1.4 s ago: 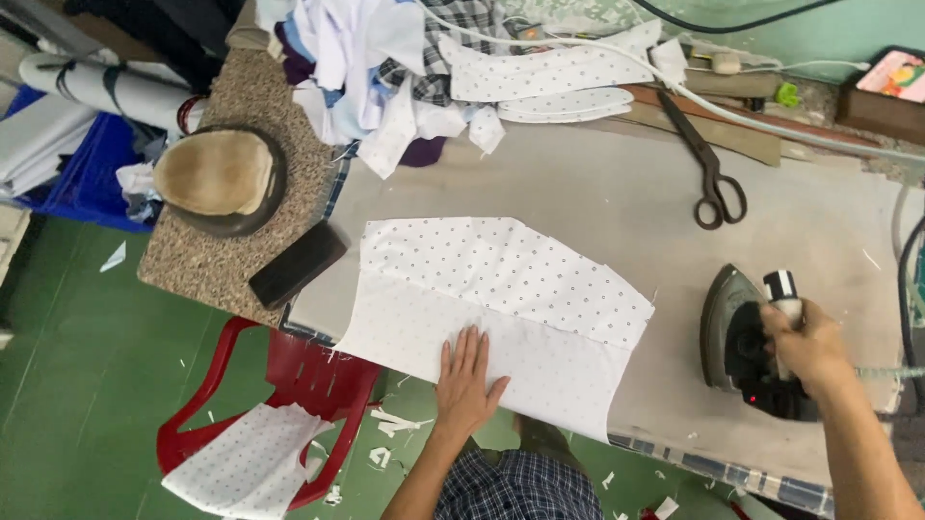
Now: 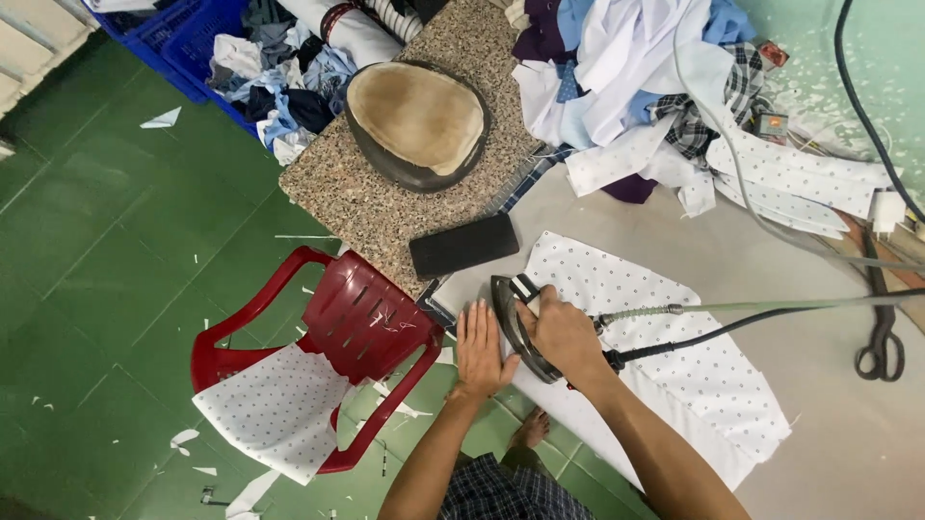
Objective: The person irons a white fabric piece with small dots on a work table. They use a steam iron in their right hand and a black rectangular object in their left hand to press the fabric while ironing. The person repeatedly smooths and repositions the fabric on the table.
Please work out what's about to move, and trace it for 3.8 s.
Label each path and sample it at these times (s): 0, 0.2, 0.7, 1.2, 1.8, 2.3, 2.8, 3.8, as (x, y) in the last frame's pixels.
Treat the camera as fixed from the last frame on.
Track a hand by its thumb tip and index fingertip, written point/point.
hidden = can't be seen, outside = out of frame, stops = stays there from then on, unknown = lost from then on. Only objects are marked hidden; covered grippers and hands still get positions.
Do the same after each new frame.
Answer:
steam iron: (539, 332) (553, 348) (649, 415) (745, 480) (752, 501) (625, 428) (510, 315) (648, 413)
black rectangular block: (464, 246) (464, 246) (464, 246) (464, 246) (464, 246) (456, 277) (395, 413) (526, 323)
left hand: (520, 353)/(492, 309) (522, 349)/(497, 307) (551, 342)/(537, 297) (547, 340)/(538, 297) (526, 307)/(513, 264) (468, 298)/(449, 260) (370, 413)/(400, 395) (525, 346)/(556, 315)
right hand: (518, 308)/(545, 308) (533, 319)/(559, 322) (622, 391)/(641, 389) (716, 466)/(732, 466) (739, 488)/(754, 485) (595, 418)/(602, 392) (485, 305)/(515, 301) (621, 386)/(639, 373)

